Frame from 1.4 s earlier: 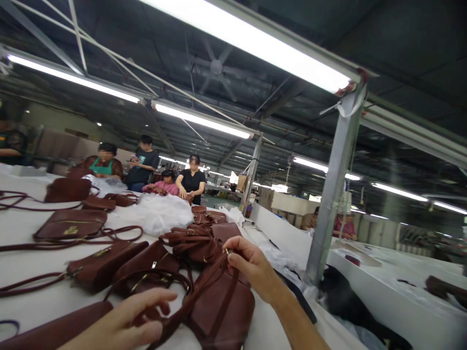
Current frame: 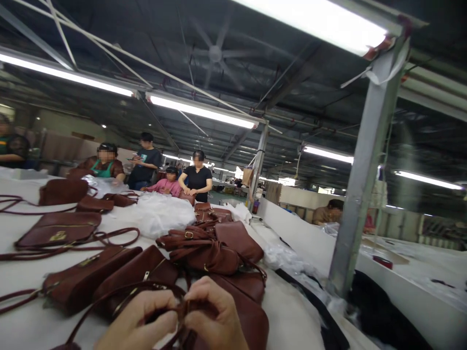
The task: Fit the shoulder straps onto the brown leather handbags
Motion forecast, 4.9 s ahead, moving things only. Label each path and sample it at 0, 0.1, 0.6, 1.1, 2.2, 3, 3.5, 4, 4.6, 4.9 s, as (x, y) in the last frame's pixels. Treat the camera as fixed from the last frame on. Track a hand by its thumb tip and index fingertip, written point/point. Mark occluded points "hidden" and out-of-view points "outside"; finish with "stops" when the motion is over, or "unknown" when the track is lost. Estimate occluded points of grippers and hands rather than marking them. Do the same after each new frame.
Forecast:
brown leather shoulder strap: (181, 311) (182, 312) (176, 324) (171, 323) (189, 323) (153, 300) (94, 273) (114, 323) (140, 338) (143, 321)
right hand: (178, 331)/(183, 313) (183, 325)/(189, 305) (172, 328)/(175, 316) (172, 330)/(181, 321) (202, 323)/(212, 316) (224, 246)/(216, 241) unknown

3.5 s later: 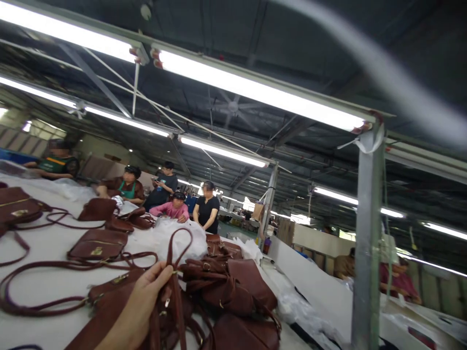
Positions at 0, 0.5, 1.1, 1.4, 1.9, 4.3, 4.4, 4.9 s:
brown leather handbag with gold lock: (106, 324) (106, 324) (106, 324) hidden hidden outside outside outside
brown leather shoulder strap: (174, 277) (189, 312) (201, 329) (199, 320) (208, 321) (241, 321) (241, 320) (256, 308)
left hand: (177, 266)/(170, 277) (197, 286)/(190, 286) outside unknown

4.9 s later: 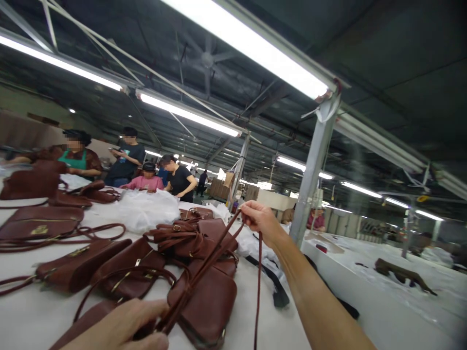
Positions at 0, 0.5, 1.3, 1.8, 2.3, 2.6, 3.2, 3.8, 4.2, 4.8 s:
brown leather handbag with gold lock: (98, 343) (75, 337) (110, 335) (99, 320) (120, 302) stops
brown leather shoulder strap: (213, 253) (187, 287) (182, 295) (173, 275) (177, 266) (178, 265) (182, 265) (182, 272) (182, 276) (187, 264)
right hand: (239, 207)/(243, 213) (230, 289)/(224, 285) (188, 309)/(185, 298) (196, 270)/(192, 265) (183, 272)/(180, 259) (184, 276)/(183, 262) (188, 276)/(184, 264) (176, 282)/(185, 270) (178, 274)/(186, 275) (201, 258)/(198, 259)

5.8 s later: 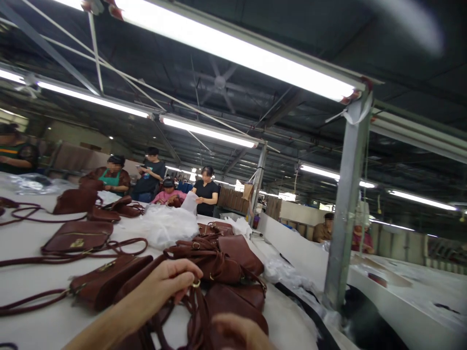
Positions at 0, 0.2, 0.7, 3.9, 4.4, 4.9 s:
brown leather handbag with gold lock: (135, 338) (135, 338) (135, 338) hidden hidden (123, 314)
brown leather shoulder strap: (196, 301) (197, 296) (183, 277) (204, 278) (206, 294) (202, 340)
left hand: (198, 275)/(200, 280) (208, 275)/(203, 275) (161, 306)/(175, 302) unknown
right hand: (209, 338)/(209, 311) (198, 284)/(197, 258) (200, 256)/(195, 260) (251, 258)/(249, 256) (259, 272)/(257, 278) outside/(240, 339)

